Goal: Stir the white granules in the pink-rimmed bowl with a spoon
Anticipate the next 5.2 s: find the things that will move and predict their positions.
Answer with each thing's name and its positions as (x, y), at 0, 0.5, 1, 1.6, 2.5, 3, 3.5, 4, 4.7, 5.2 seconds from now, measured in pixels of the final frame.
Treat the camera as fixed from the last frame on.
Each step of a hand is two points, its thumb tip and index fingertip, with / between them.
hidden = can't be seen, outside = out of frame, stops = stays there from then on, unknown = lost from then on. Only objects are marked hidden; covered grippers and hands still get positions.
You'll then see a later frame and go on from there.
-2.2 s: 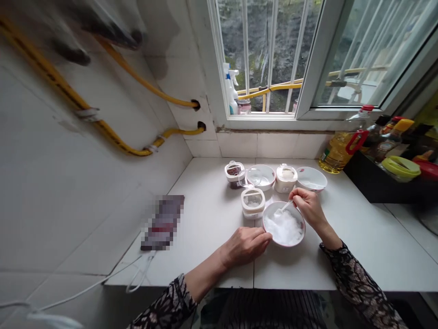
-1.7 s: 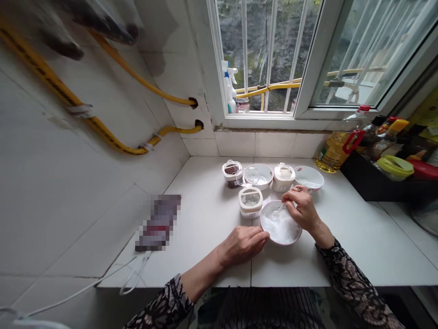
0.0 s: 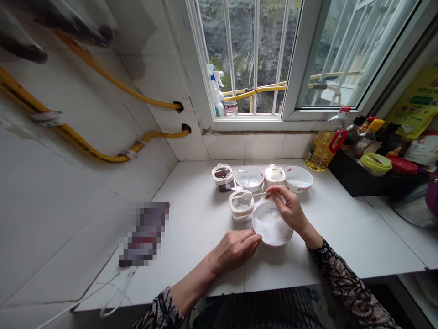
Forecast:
small white plastic spoon: (255, 195) (269, 205) (272, 208) (271, 210) (270, 202) (253, 199) (265, 211) (269, 209) (255, 195) (268, 204)
right hand: (271, 193)/(266, 193) (280, 197)/(274, 202) (283, 198)/(277, 201) (280, 200)/(275, 204) (280, 193)/(276, 195) (270, 197)/(261, 200) (272, 205)/(266, 209) (281, 198)/(275, 201) (269, 194)/(263, 194) (279, 197)/(273, 201)

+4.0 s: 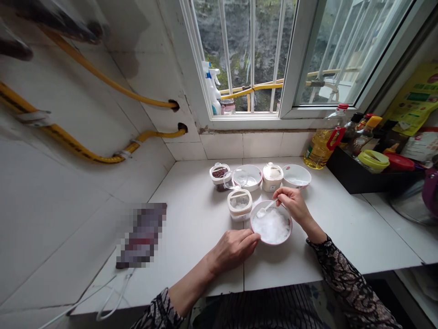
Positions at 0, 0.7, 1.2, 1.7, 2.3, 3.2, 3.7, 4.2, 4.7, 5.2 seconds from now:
small white plastic spoon: (268, 207) (253, 194) (266, 203) (265, 210) (265, 200) (263, 210) (267, 209) (270, 204) (247, 201) (270, 216)
right hand: (279, 197)/(273, 200) (267, 192)/(261, 193) (277, 195)/(271, 199) (276, 200)/(270, 205) (276, 193)/(272, 194) (271, 203)/(266, 208) (279, 198)/(273, 201) (279, 194)/(275, 196) (264, 201)/(253, 205) (278, 205)/(273, 211)

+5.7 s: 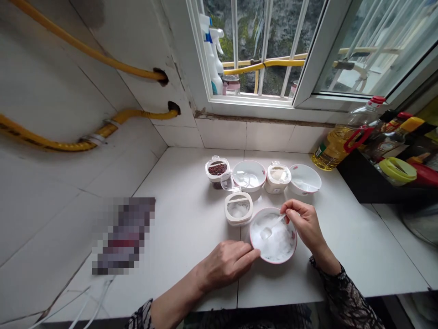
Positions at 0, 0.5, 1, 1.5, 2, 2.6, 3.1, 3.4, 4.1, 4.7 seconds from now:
small white plastic spoon: (274, 225) (269, 226) (272, 224) (271, 224) (256, 202) (274, 219) (273, 222) (273, 222) (254, 206) (269, 221)
right hand: (287, 211)/(282, 216) (282, 214)/(276, 221) (284, 211)/(279, 216) (283, 211)/(278, 216) (276, 204)/(268, 202) (287, 210)/(280, 217) (286, 210)/(279, 215) (285, 208)/(280, 213) (272, 209)/(262, 208) (281, 212)/(274, 218)

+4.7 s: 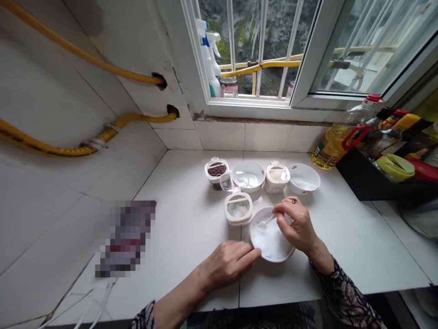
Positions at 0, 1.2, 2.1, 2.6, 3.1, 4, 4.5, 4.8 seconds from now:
small white plastic spoon: (269, 220) (265, 221) (269, 211) (256, 206) (264, 230) (269, 224) (271, 222) (268, 210)
right hand: (281, 211)/(273, 217) (278, 216)/(271, 222) (283, 202)/(279, 205) (277, 210)/(267, 210) (275, 218)/(269, 226) (280, 214)/(273, 220) (284, 210)/(278, 215) (282, 202)/(279, 205)

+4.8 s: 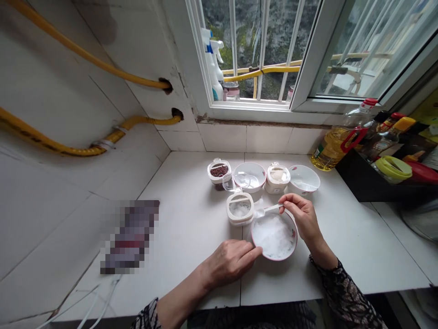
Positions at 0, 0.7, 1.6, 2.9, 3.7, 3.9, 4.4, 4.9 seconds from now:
small white plastic spoon: (269, 209) (271, 216) (269, 222) (270, 227) (270, 228) (274, 221) (251, 210) (271, 219)
right hand: (283, 201)/(279, 204) (285, 208)/(278, 214) (282, 211)/(277, 217) (281, 216)/(276, 223) (282, 215)/(277, 220) (285, 209)/(281, 214) (271, 212)/(258, 212) (282, 212)/(275, 217)

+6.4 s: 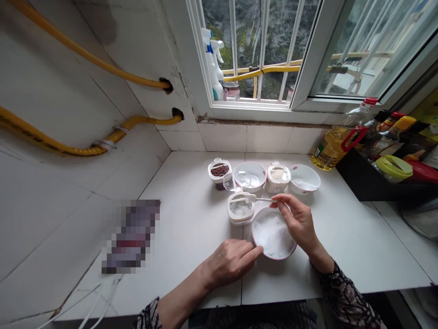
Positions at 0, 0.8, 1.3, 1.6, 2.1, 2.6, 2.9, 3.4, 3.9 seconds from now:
small white plastic spoon: (261, 199) (265, 223) (269, 217) (266, 221) (272, 218) (262, 199) (254, 207) (270, 231) (274, 222)
right hand: (277, 202)/(271, 199) (277, 215)/(270, 221) (282, 209)/(274, 214) (279, 213)/(271, 218) (284, 208)/(279, 212) (279, 202)/(273, 200) (275, 212)/(262, 212) (279, 221)/(274, 227) (285, 211)/(280, 216)

